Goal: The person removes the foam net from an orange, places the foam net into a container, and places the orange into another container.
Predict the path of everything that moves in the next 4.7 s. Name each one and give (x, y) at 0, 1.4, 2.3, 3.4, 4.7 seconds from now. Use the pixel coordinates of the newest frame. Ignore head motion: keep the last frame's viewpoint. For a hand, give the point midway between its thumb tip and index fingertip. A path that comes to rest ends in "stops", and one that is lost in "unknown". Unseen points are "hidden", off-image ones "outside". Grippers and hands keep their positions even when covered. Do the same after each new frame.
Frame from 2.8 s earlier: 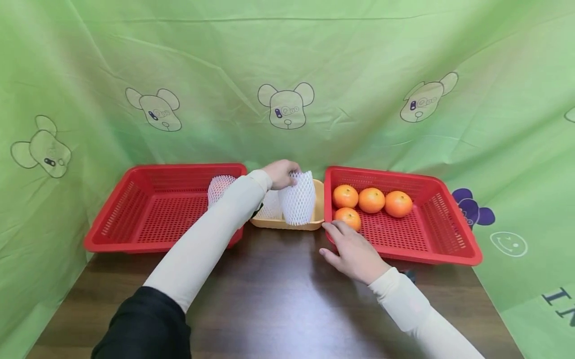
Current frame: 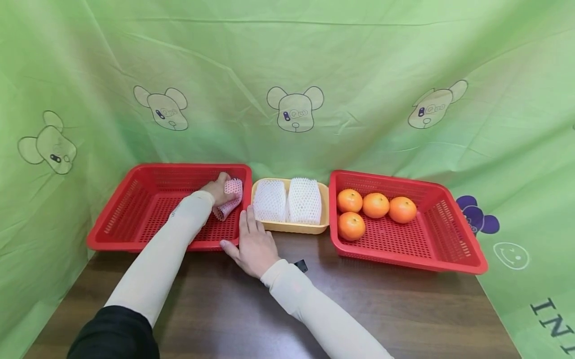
white foam net: (229, 197) (215, 191) (218, 231) (279, 306) (271, 298)
orange: (230, 193) (212, 189) (215, 232) (278, 307) (295, 298)
left hand: (237, 187) (217, 189) (223, 233) (285, 306) (267, 295)
right hand: (238, 227) (237, 228) (270, 273) (281, 316) (299, 301)

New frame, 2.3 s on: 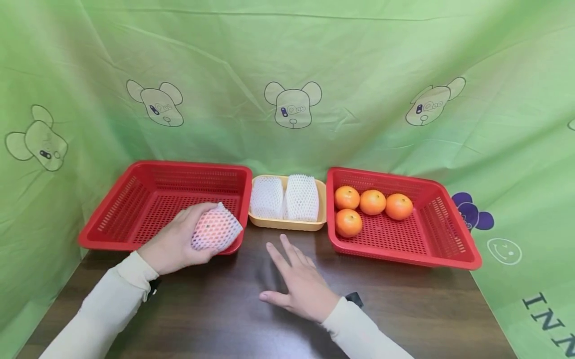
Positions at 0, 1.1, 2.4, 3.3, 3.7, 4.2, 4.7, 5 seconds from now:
white foam net: (216, 229) (277, 304) (269, 296) (289, 204) (287, 191) (272, 196) stops
orange: (212, 229) (276, 305) (292, 295) (312, 290) stops
left hand: (220, 231) (282, 304) (264, 293) (272, 206) (284, 191) (285, 204) (290, 209) (295, 215)
right hand: (268, 271) (279, 314) (297, 298) (315, 292) (313, 293) stops

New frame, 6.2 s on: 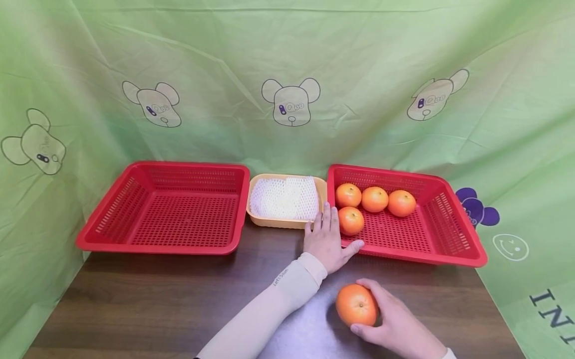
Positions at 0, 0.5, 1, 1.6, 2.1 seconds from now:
orange: (357, 306) (398, 257) (395, 219) (379, 222) hidden
right hand: (359, 307) (404, 259) (403, 216) (386, 218) unknown

